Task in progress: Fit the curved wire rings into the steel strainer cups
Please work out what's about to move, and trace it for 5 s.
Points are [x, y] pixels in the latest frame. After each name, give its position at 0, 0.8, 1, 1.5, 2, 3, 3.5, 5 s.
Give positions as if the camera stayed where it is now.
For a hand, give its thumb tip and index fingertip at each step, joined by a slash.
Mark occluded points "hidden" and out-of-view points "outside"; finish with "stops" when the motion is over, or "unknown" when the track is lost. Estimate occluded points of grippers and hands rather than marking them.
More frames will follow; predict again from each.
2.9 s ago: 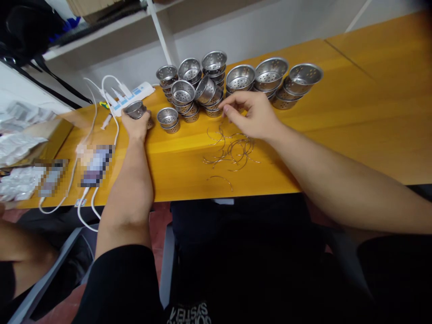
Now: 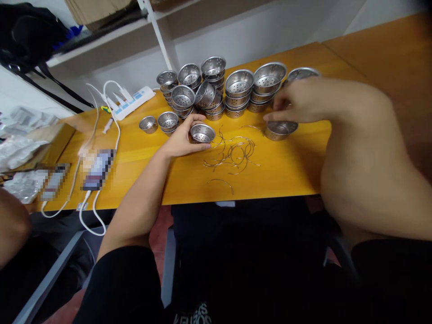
steel strainer cup: [203, 134] [202, 130] [200, 129] [200, 129] [199, 127] [199, 120] [202, 116] [210, 126]
curved wire ring: hidden hidden hidden hidden [246, 140] [226, 107] [223, 104] [215, 119]
left hand: [208, 149]/[204, 120] [209, 147]/[203, 112] [209, 146]/[201, 112] [210, 145]/[202, 114] [208, 145]/[200, 113] [209, 137]/[198, 106] [211, 135]/[201, 102] [225, 139]/[212, 111]
right hand: [270, 116]/[276, 121] [250, 138]/[256, 133] [247, 138]/[253, 137] [254, 135]/[258, 138] [247, 137]/[252, 135] [217, 107]/[225, 109] [217, 106]/[223, 108] [207, 119]/[210, 121]

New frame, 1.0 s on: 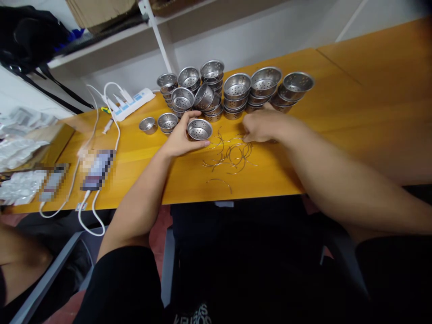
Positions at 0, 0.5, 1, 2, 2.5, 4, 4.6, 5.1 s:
steel strainer cup: [199, 131] [199, 130] [199, 128] [198, 121] [201, 118] [210, 127] stops
curved wire ring: hidden hidden [244, 141] [225, 109] [222, 106] [214, 120] [212, 126] [211, 126]
left hand: [208, 146]/[200, 114] [209, 146]/[201, 115] [207, 146]/[200, 114] [208, 138]/[197, 108] [210, 136]/[200, 104] [223, 140]/[211, 113] [220, 144]/[212, 115] [218, 142]/[211, 114]
right hand: [245, 139]/[251, 138] [252, 136]/[256, 139] [245, 138]/[250, 136] [216, 109]/[224, 111] [216, 108]/[222, 109] [207, 120]/[209, 122] [204, 131]/[219, 128] [207, 131]/[214, 125]

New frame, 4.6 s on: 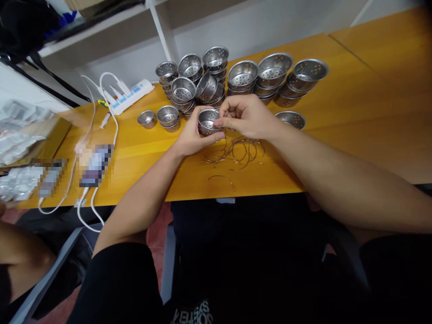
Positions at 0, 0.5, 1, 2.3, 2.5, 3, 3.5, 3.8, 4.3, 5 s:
steel strainer cup: [210, 121] [209, 121] [206, 118] [162, 106] stops
steel strainer cup: [147, 119] [147, 119] [147, 119] hidden hidden hidden [135, 110] [133, 84] [193, 110] [195, 112]
curved wire ring: hidden hidden hidden hidden hidden hidden hidden hidden [221, 148] [218, 137]
left hand: [222, 139]/[214, 109] [220, 137]/[213, 106] [216, 135]/[208, 103] [173, 116]/[156, 100] [174, 115]/[156, 99] [161, 103]/[145, 96] [178, 109]/[170, 93] [193, 101]/[167, 71] [201, 130]/[193, 100] [205, 132]/[194, 102]
right hand: [206, 124]/[221, 122] [209, 124]/[216, 118] [216, 126]/[208, 123] [219, 110]/[212, 105] [218, 112]/[210, 106] [220, 109]/[211, 107] [223, 116]/[216, 115] [226, 142]/[221, 132] [224, 152]/[221, 151] [220, 135]/[222, 133]

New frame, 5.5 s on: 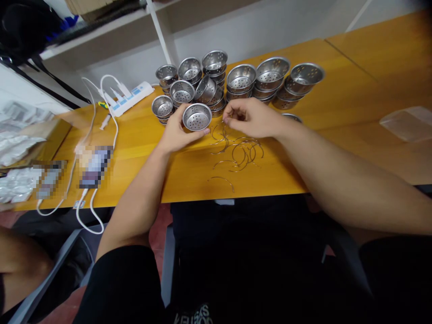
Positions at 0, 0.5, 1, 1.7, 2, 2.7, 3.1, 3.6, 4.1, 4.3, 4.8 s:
steel strainer cup: [197, 118] [200, 125] [207, 131] [203, 113] [201, 119] [209, 119] stops
curved wire ring: [220, 128] [224, 110] [220, 118] [226, 97] [226, 98] [218, 108] [217, 110] [216, 115] [214, 121] stops
left hand: [207, 137]/[198, 109] [213, 146]/[208, 112] [217, 149]/[213, 121] [215, 134]/[201, 96] [216, 136]/[204, 106] [215, 136]/[207, 104] [222, 140]/[210, 104] [224, 138]/[211, 109] [220, 139]/[213, 112] stops
right hand: [219, 127]/[225, 123] [216, 102]/[216, 102] [215, 118]/[220, 120] [219, 99]/[228, 101] [218, 98]/[227, 100] [208, 113]/[216, 113] [207, 112]/[215, 112] [206, 116]/[215, 116] [212, 131]/[220, 122] [208, 130]/[220, 121] [206, 131]/[218, 120]

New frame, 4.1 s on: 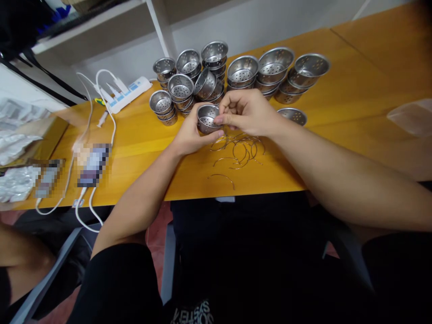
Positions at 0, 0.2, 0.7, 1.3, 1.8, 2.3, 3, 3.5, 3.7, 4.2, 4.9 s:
steel strainer cup: [293, 117] [293, 117] [293, 117] [293, 117] [293, 117] [293, 117] [293, 117] [293, 117] [293, 117] [293, 117] [286, 123]
steel strainer cup: [209, 119] [209, 118] [208, 118] [205, 115] [170, 95] [149, 91] [156, 95] stops
left hand: [220, 136]/[213, 108] [219, 133]/[212, 106] [221, 134]/[212, 106] [215, 134]/[207, 103] [185, 112]/[163, 76] [163, 103]/[141, 81] [169, 105]/[150, 85] [169, 102]/[153, 83] [169, 100]/[156, 82] [165, 102]/[154, 86] [172, 99]/[169, 87]
right hand: [212, 127]/[220, 118] [207, 126]/[220, 117] [206, 127]/[218, 116] [210, 126]/[207, 125] [227, 96]/[212, 89] [225, 95]/[219, 99] [217, 100]/[213, 101] [215, 101]/[215, 104] [215, 102]/[217, 107] [216, 98]/[219, 106] [290, 117]/[280, 116]

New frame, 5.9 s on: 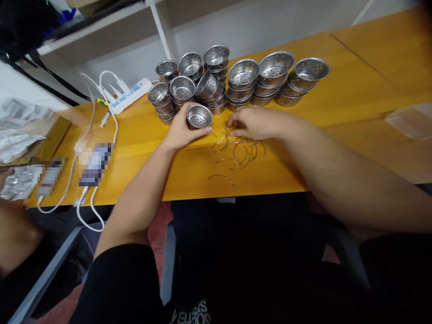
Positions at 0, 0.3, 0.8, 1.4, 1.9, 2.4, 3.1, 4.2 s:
steel strainer cup: [199, 118] [202, 121] [203, 121] [201, 119] [197, 118] [196, 120] [194, 118] [187, 116]
curved wire ring: hidden hidden [220, 142] [220, 141] [222, 130] [222, 128] [226, 117] [261, 118]
left hand: [212, 134]/[202, 109] [215, 136]/[205, 114] [215, 136]/[206, 114] [211, 132]/[204, 112] [210, 131]/[200, 111] [209, 131]/[198, 112] [207, 129]/[195, 112] [200, 127]/[189, 111]
right hand: [230, 134]/[227, 131] [217, 144]/[219, 141] [221, 136]/[221, 138] [223, 135]/[223, 137] [225, 128]/[227, 128] [221, 128]/[221, 127] [224, 119]/[225, 118] [264, 111]/[265, 115]

